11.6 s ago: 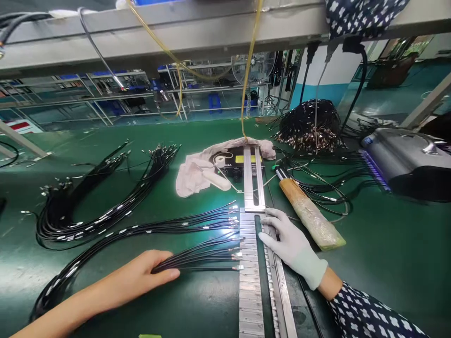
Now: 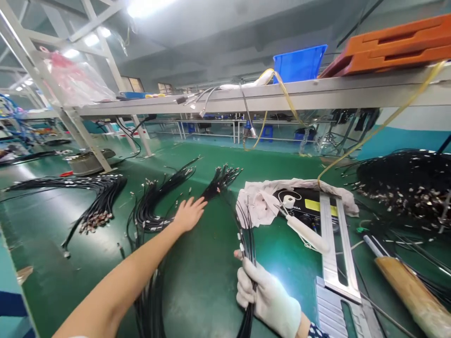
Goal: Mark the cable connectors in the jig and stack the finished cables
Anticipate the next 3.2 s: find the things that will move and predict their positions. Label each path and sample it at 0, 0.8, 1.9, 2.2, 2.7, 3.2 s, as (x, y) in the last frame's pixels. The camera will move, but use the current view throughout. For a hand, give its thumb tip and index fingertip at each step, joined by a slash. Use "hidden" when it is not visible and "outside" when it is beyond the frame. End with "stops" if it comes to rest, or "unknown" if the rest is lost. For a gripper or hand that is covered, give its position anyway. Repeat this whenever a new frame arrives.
bundle of black cables with metal connectors: (249, 258) (232, 266) (350, 266) outside outside hidden
left hand: (207, 214)/(209, 205) (236, 191)/(242, 206) outside unknown
right hand: (246, 260)/(235, 258) (223, 296)/(212, 271) unknown

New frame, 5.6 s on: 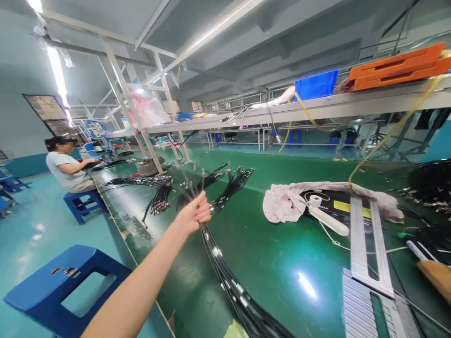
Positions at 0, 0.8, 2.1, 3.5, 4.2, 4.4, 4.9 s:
bundle of black cables with metal connectors: (218, 261) (273, 233) (278, 235) (286, 237) (282, 236) (284, 235) (275, 235)
left hand: (206, 194)/(206, 203) (337, 316)/(326, 283) (342, 292)/(344, 302) (337, 284)/(359, 295) (361, 309)/(387, 317) (355, 301)/(372, 308) (308, 294)/(308, 298)

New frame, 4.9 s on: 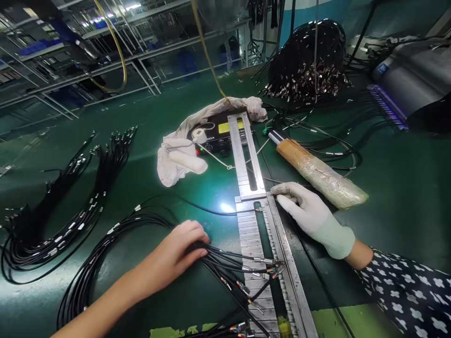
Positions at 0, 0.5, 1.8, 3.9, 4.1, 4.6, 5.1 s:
bundle of black cables with metal connectors: (151, 220) (146, 220) (163, 210) (109, 251) (120, 244) (142, 235) (147, 231)
left hand: (207, 247)/(209, 248) (202, 253)/(203, 253) (244, 219)/(247, 221) (187, 262)/(185, 271) (211, 247)/(218, 242) (230, 238)/(236, 239) (231, 225)/(243, 220)
right hand: (279, 197)/(272, 193) (279, 197)/(272, 194) (280, 197)/(272, 194) (278, 201)/(272, 201) stops

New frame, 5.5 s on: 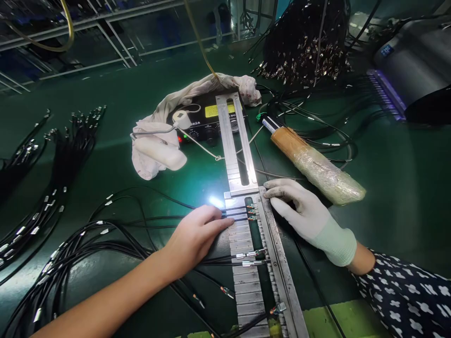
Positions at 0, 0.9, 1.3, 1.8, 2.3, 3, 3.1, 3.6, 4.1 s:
bundle of black cables with metal connectors: (116, 239) (118, 237) (125, 233) (125, 233) (99, 253) (93, 264) (96, 263) (103, 254) (101, 255)
left hand: (219, 227)/(234, 223) (215, 231)/(231, 218) (220, 231)/(235, 218) (214, 234)/(233, 222) (228, 234)/(242, 221) (243, 261)/(247, 255) (250, 260)/(255, 259) (208, 256)/(210, 263) (225, 253)/(237, 251)
right hand: (273, 199)/(265, 199) (274, 200)/(265, 198) (273, 199)/(265, 199) (273, 200)/(266, 201) (274, 202)/(267, 204) (280, 215)/(272, 213) (277, 224)/(271, 221) (260, 250)/(265, 255) (275, 228)/(266, 222)

